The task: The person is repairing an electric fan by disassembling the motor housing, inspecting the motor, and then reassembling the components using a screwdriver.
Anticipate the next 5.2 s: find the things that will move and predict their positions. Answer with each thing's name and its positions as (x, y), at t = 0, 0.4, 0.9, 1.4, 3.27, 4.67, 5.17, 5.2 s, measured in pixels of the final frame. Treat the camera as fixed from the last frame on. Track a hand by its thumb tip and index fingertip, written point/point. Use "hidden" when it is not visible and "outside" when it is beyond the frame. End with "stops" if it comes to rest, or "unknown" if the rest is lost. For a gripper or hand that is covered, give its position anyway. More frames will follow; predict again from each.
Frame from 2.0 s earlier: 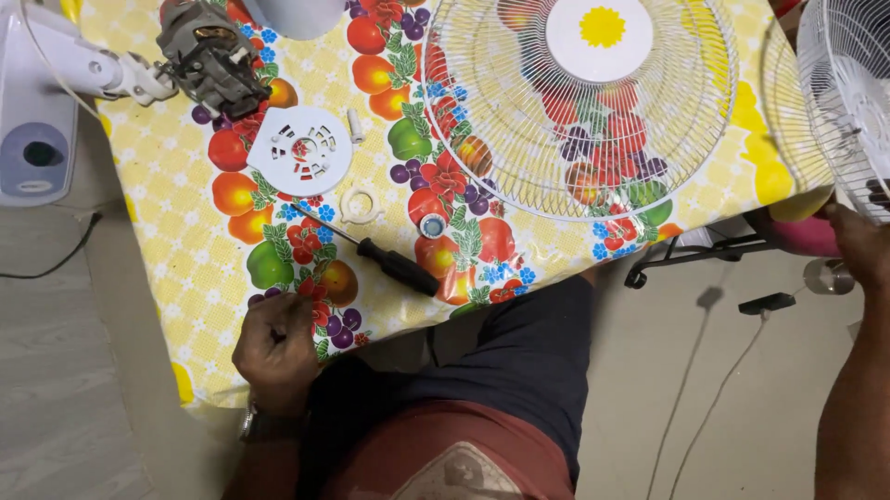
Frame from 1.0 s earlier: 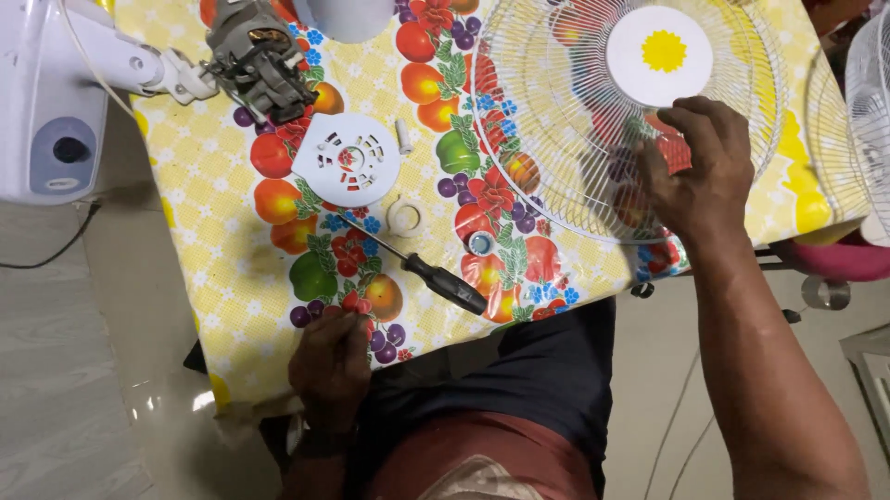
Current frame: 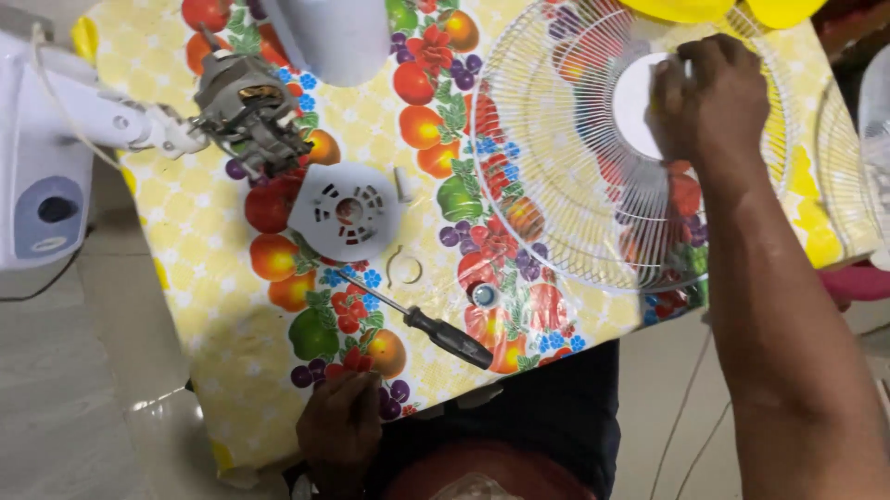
white wire fan grille with yellow flower hub: (633, 139) (643, 153) (643, 153) (643, 153) (744, 167) (756, 216) (713, 256) (711, 253)
left hand: (374, 387)/(369, 375) (370, 381)/(358, 373) (366, 389)/(352, 384) (479, 222)/(486, 215) (543, 116)/(553, 100) (604, 206)/(597, 199) (603, 274)/(600, 256) (603, 272)/(594, 256)
right hand: (669, 66)/(681, 54) (660, 148)/(679, 123) (586, 341)/(600, 322) (806, 247)/(789, 246) unknown

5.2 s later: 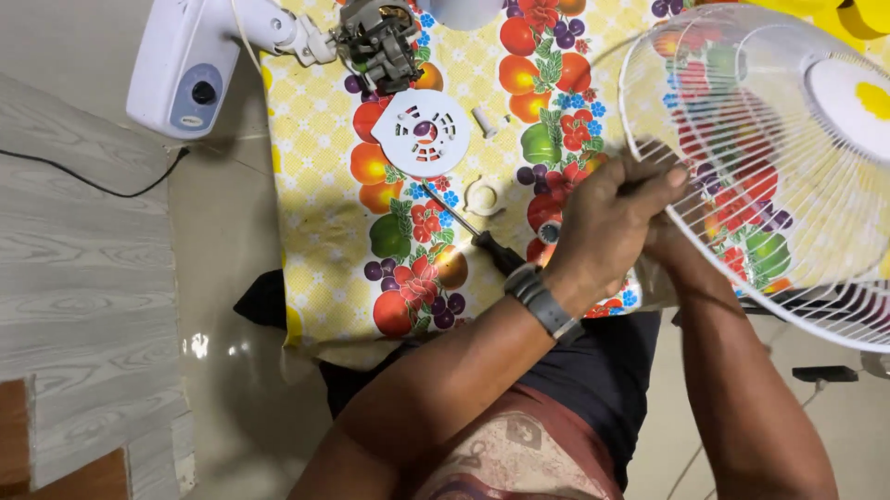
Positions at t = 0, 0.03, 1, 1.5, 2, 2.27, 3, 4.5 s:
white wire fan grille with yellow flower hub: (786, 167) (784, 168) (765, 172) (756, 169) (750, 168) (748, 167) (754, 169) (767, 180)
small white plastic pin: (485, 121) (485, 121) (485, 121) (485, 121) (499, 112) (480, 102) hidden (469, 96)
left hand: (679, 172)/(675, 173) (679, 173)/(668, 177) (564, 175)/(559, 175) (471, 83)/(475, 87) (480, 111)/(483, 108) (457, 101)/(454, 99) (504, 111)/(506, 104) (475, 251)/(500, 227)
right hand: (646, 180)/(602, 126) (641, 192)/(606, 134) (678, 292)/(681, 263) (706, 281)/(691, 272) (705, 275)/(697, 247) (704, 280)/(685, 246) (711, 277)/(697, 245) (700, 264)/(626, 277)

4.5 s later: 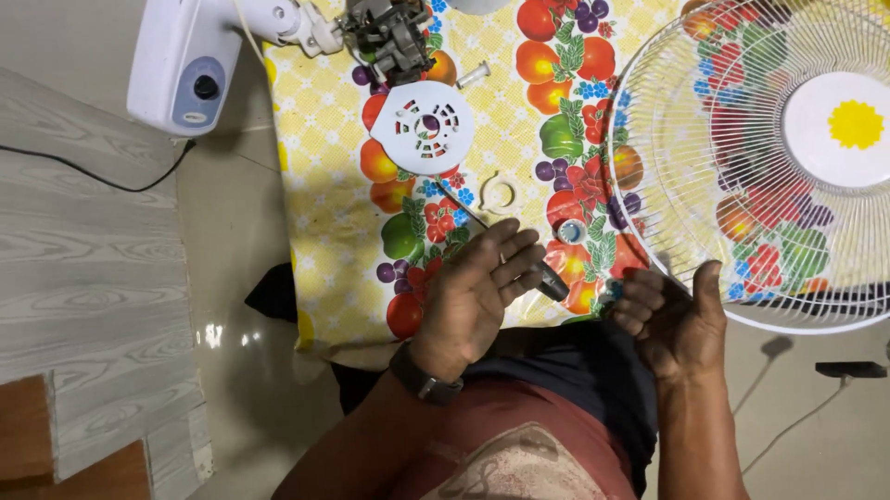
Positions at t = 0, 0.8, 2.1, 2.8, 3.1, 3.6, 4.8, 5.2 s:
small silver screw: hidden (553, 326) (570, 333) (556, 331) (605, 321) (614, 314) (591, 318) (588, 313)
small metal screw: hidden (537, 321) (557, 334) (553, 330) (551, 329) (549, 339) (559, 338) (549, 330)
left hand: (490, 250)/(515, 225) (450, 296)/(568, 276) (470, 321)/(580, 284) (466, 318)/(584, 301) (537, 361)/(567, 287) (560, 355)/(571, 308) (578, 358)/(560, 333) (555, 345)/(546, 328)
right hand: (728, 262)/(645, 275) (558, 338)/(566, 315) (570, 340)/(578, 327) (563, 339)/(562, 334) (611, 330)/(602, 328) (617, 326)/(639, 313) (592, 332)/(598, 306) (592, 326)/(596, 303)

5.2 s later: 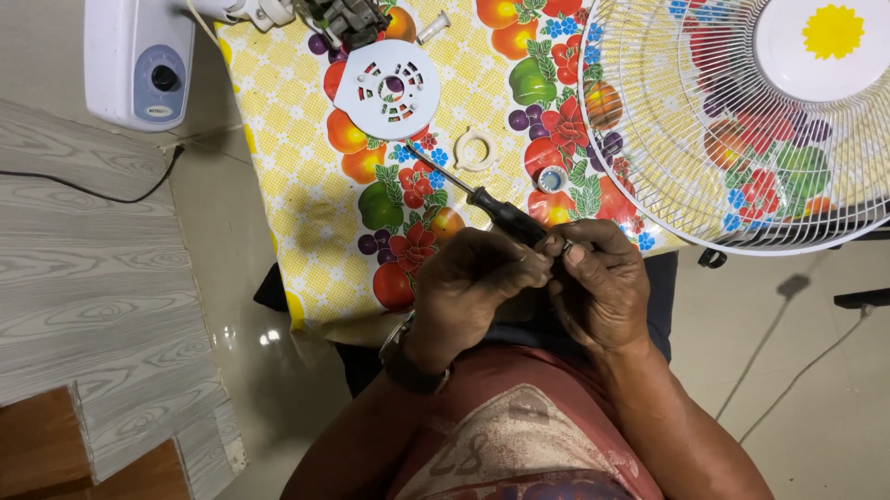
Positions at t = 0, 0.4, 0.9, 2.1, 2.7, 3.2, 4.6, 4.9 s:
small silver screw: (567, 244) (564, 247) (559, 248) (557, 243) (551, 237) (545, 239) (491, 183) (459, 106)
small metal screw: (524, 257) (516, 248) (505, 237) hidden (534, 248) (529, 245) hidden hidden
left hand: (532, 272)/(521, 255) (505, 246)/(510, 246) (504, 251)/(507, 228) (523, 263)/(520, 239) (545, 263)/(539, 237) (536, 256)/(531, 235) (204, 52)/(231, 46) (167, 24)/(188, 5)
right hand: (573, 257)/(574, 233) (568, 258)/(569, 236) (559, 265)/(568, 235) (555, 254)/(560, 234) (553, 249)/(556, 227) (546, 247)/(549, 227) (535, 211)/(547, 193) (503, 122)/(514, 93)

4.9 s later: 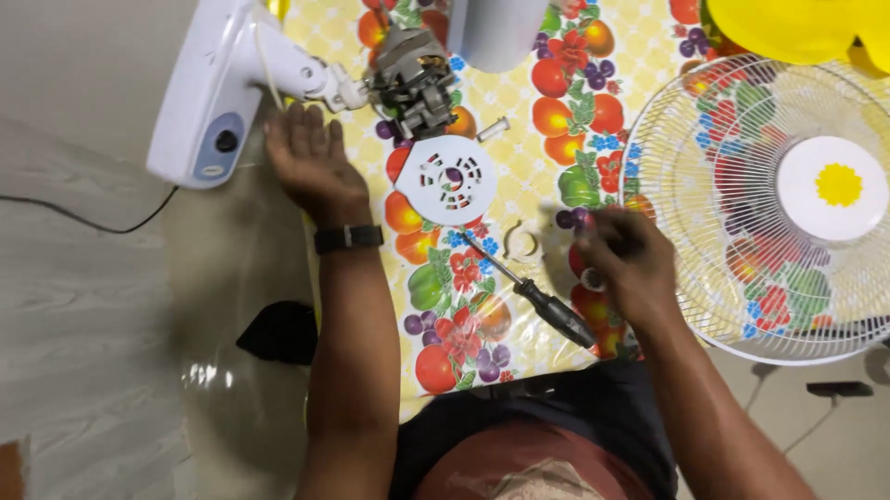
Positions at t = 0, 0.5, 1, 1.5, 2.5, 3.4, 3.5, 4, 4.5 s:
white fan base and neck with exposed motor: (264, 67) (264, 67) (264, 67) (241, 71) (231, 92) (163, 70) (174, 74) (201, 103) (223, 119)
small silver screw: (573, 256) (528, 161) stops
left hand: (268, 132)/(282, 107) (263, 120)/(275, 92) (261, 114)/(278, 87) (258, 120)/(272, 92) (268, 132)/(284, 122) (357, 82)/(322, 54) (362, 82)/(327, 61) (350, 84)/(320, 77) (355, 96)/(332, 88)
right hand: (580, 245)/(589, 217) (546, 170)/(541, 143) (569, 156)/(569, 139) (367, 130)/(434, 39) (383, 101)/(423, 49) (384, 88)/(398, 90) (380, 85)/(389, 90) (476, 64)/(481, 70) (624, 240)/(626, 228)

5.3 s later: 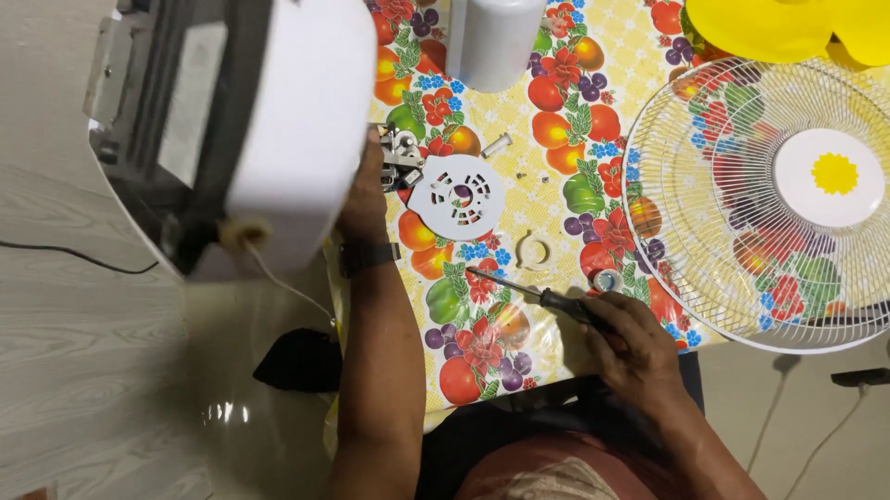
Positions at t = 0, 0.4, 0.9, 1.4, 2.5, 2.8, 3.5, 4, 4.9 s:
white fan base and neck with exposed motor: (264, 132) (282, 171) (270, 162) (245, 161) (203, 141) (208, 139) (205, 135) (206, 138) (174, 147)
black-handled screwdriver: (551, 299) (554, 293) (546, 297) (536, 296) (532, 289) stops
small silver screw: (544, 179) (544, 179) (544, 179) (544, 179) (544, 179) (544, 179) (588, 201) (591, 226) hidden
left hand: (368, 138)/(350, 135) (377, 148)/(359, 142) (382, 153)/(365, 143) (369, 137)/(348, 137) (361, 141)/(345, 147) (355, 138)/(337, 140) (355, 136)/(333, 137) (351, 136)/(335, 144) (346, 137)/(332, 141)
right hand: (587, 334)/(589, 301) (582, 320)/(591, 294) (570, 319)/(580, 296) (560, 319)/(570, 300) (582, 268)/(584, 252) (564, 192)/(562, 181) (593, 192)/(591, 186) (594, 224)/(596, 216) (542, 181)/(542, 167)

